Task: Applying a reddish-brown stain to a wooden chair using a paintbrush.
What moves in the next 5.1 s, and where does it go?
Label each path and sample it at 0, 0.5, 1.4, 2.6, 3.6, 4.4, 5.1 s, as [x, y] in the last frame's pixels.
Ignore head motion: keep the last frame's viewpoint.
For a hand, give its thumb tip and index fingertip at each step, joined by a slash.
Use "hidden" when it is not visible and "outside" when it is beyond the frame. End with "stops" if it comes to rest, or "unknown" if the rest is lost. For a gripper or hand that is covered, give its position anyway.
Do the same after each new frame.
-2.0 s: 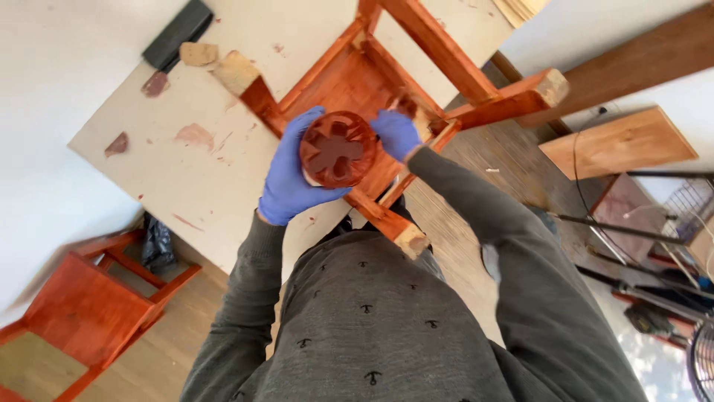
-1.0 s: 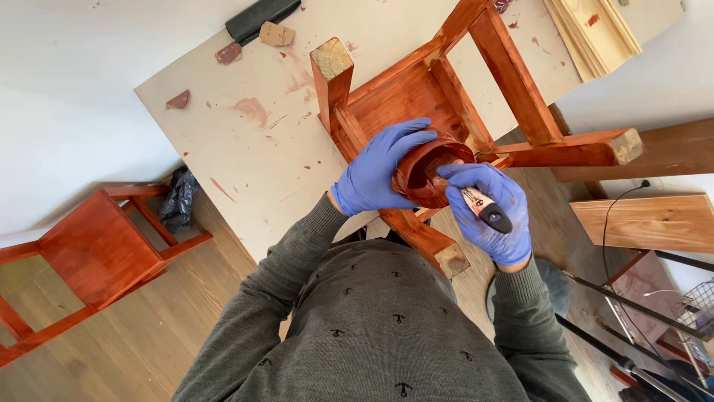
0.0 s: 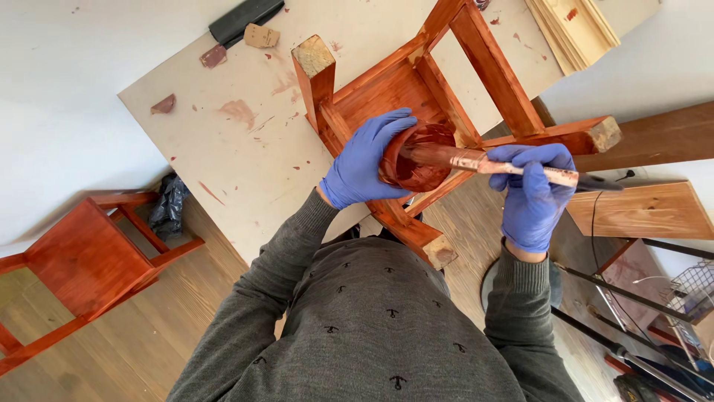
plastic cup of reddish-brown stain: [415, 157] [389, 145] [360, 152] [351, 155] [388, 151] stops
paintbrush with black-tipped handle: [508, 168] [513, 137] [433, 142] [430, 133] [434, 142] [427, 142] [438, 143]
left hand: [421, 200]/[414, 121] [397, 188]/[378, 109] [371, 193]/[349, 110] [365, 197]/[338, 113] [394, 191]/[379, 114] [389, 189]/[371, 112] [390, 189]/[373, 113]
right hand: [532, 159]/[523, 160] [523, 124]/[507, 131] [417, 138]/[414, 141] [415, 131]/[410, 134] [419, 139]/[415, 144] [414, 144]/[411, 146] [419, 144]/[416, 149]

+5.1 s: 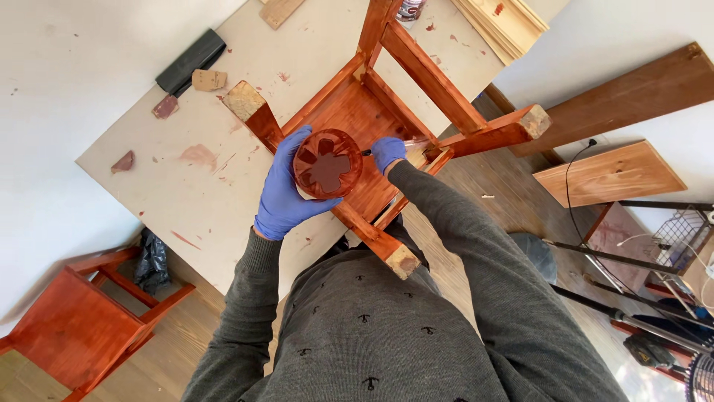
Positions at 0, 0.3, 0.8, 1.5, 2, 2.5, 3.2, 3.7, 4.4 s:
plastic cup of reddish-brown stain: [327, 164] [325, 164] [318, 163] [310, 163] [307, 161] [323, 160] [333, 164] [352, 166] [372, 167]
paintbrush with black-tipped handle: [399, 145] [386, 129] [396, 149] [386, 135] [384, 142] [400, 152] [385, 141] [474, 181] [431, 180]
left hand: [342, 202]/[309, 132] [340, 200]/[307, 132] [336, 201]/[302, 129] [330, 204]/[293, 127] [329, 204]/[287, 127] [339, 204]/[308, 126] [346, 206]/[320, 131] [365, 205]/[340, 132] [379, 210]/[362, 133]
right hand: [382, 150]/[380, 154] [375, 133]/[371, 136] [382, 148]/[380, 152] [380, 143]/[380, 144] [375, 153]/[375, 154] [384, 155]/[382, 157] [374, 143]/[379, 147] [462, 181]/[466, 175] [446, 183]/[437, 178]

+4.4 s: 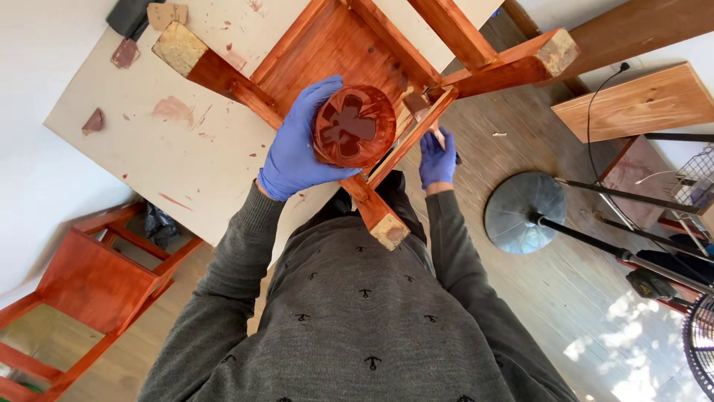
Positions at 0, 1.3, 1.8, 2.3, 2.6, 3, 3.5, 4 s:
plastic cup of reddish-brown stain: [354, 127] [369, 116] [362, 117] [357, 122] [358, 122] [357, 121] [353, 124] [368, 127]
paintbrush with black-tipped handle: [433, 127] [429, 130] [426, 127] [428, 128] [418, 124] [414, 125] [417, 134] [413, 161]
left hand: [364, 176]/[339, 87] [379, 162]/[352, 81] [370, 163]/[345, 81] [368, 166]/[339, 86] [368, 166]/[341, 84] [367, 166]/[339, 84] [366, 168]/[335, 86] [377, 172]/[351, 90]
right hand: [449, 130]/[440, 124] [432, 131]/[435, 127] [428, 128]/[432, 127] [432, 132]/[434, 132] [411, 130]/[428, 121] [412, 131]/[427, 118] [414, 138]/[421, 134] [405, 158]/[411, 156]

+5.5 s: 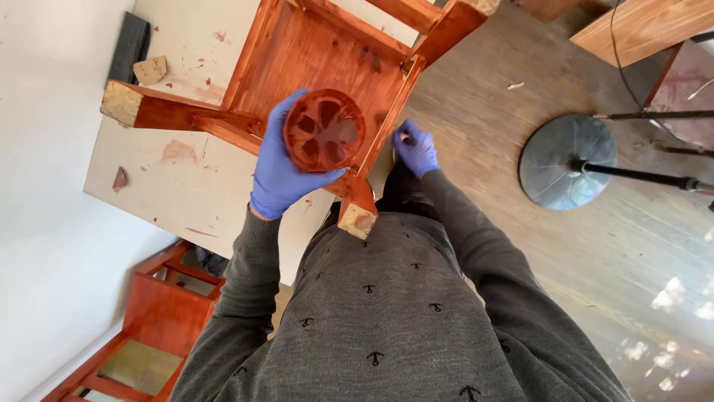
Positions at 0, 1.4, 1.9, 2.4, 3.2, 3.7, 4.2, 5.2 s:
plastic cup of reddish-brown stain: [324, 131] [440, 269] [437, 263] [431, 257] [400, 255] [412, 247] [453, 257] [484, 198]
paintbrush with black-tipped handle: [399, 135] [384, 147] [398, 111] [407, 114] [419, 105] [382, 138] [388, 106] [482, 95]
left hand: [344, 170]/[299, 92] [480, 289]/[413, 256] [475, 281]/[412, 253] [466, 272]/[403, 248] [432, 269]/[373, 246] [447, 251]/[383, 245] [492, 258]/[423, 261] [521, 202]/[454, 199]
right hand: [390, 132]/[394, 132] [377, 154]/[377, 147] [393, 117]/[391, 108] [402, 120]/[398, 113] [415, 108]/[413, 100] [375, 138]/[378, 143] [379, 101]/[383, 107] [485, 104]/[472, 92]

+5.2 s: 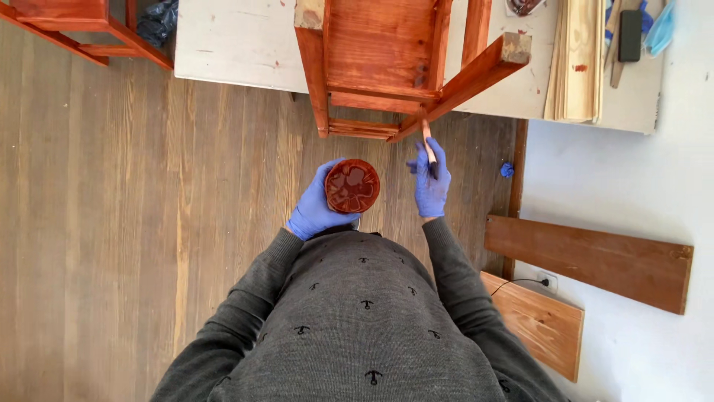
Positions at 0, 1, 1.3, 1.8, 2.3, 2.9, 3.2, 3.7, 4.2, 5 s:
plastic cup of reddish-brown stain: [351, 186] [365, 127] [365, 97] [369, 91] [373, 84] [376, 118] [372, 128] [343, 177] [340, 182] [297, 176]
paintbrush with black-tipped handle: [428, 145] [414, 67] [431, 81] [424, 73] [434, 66] [419, 70] [431, 69] [407, 108] [418, 117] [418, 119]
left hand: [361, 220]/[340, 161] [367, 157]/[363, 101] [370, 114]/[377, 80] [368, 96]/[371, 69] [364, 104]/[374, 69] [375, 147]/[372, 95] [379, 161]/[362, 104] [360, 205]/[325, 156] [358, 212]/[321, 159] [308, 208]/[285, 150]
right hand: [423, 149]/[427, 138] [400, 63]/[418, 76] [419, 78]/[439, 87] [418, 74]/[429, 82] [426, 63]/[442, 75] [412, 68]/[425, 75] [416, 64]/[425, 73] [399, 114]/[403, 109] [412, 116]/[416, 109] [411, 118]/[414, 112]

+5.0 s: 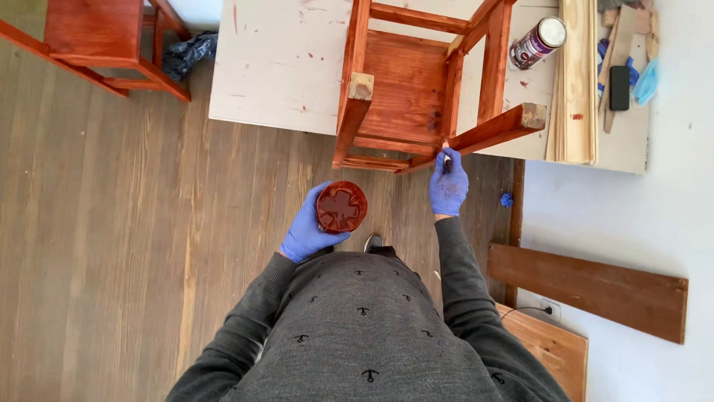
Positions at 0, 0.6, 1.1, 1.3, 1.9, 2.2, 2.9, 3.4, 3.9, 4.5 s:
plastic cup of reddish-brown stain: [340, 208] [350, 203] [348, 202] [358, 208] [402, 233] [405, 240] [361, 238] [344, 226] [335, 222] [372, 227]
paintbrush with black-tipped handle: [446, 155] [443, 160] [424, 201] [448, 217] [473, 228] [477, 221] [519, 189] [506, 190] [493, 205] [458, 252]
left hand: [350, 237]/[330, 183] [352, 236]/[343, 176] [356, 231]/[338, 176] [369, 235]/[344, 185] [418, 261]/[383, 215] [423, 268]/[387, 224] [385, 259]/[342, 222] [365, 252]/[324, 209] [350, 249]/[319, 201] [381, 259]/[360, 202]
right hand: [440, 154]/[442, 149] [436, 161]/[441, 152] [419, 204]/[419, 196] [446, 214]/[442, 212] [475, 222]/[469, 223] [480, 219]/[474, 219] [537, 182]/[528, 180] [530, 185]/[522, 182] [519, 204]/[512, 199] [474, 251]/[467, 246]

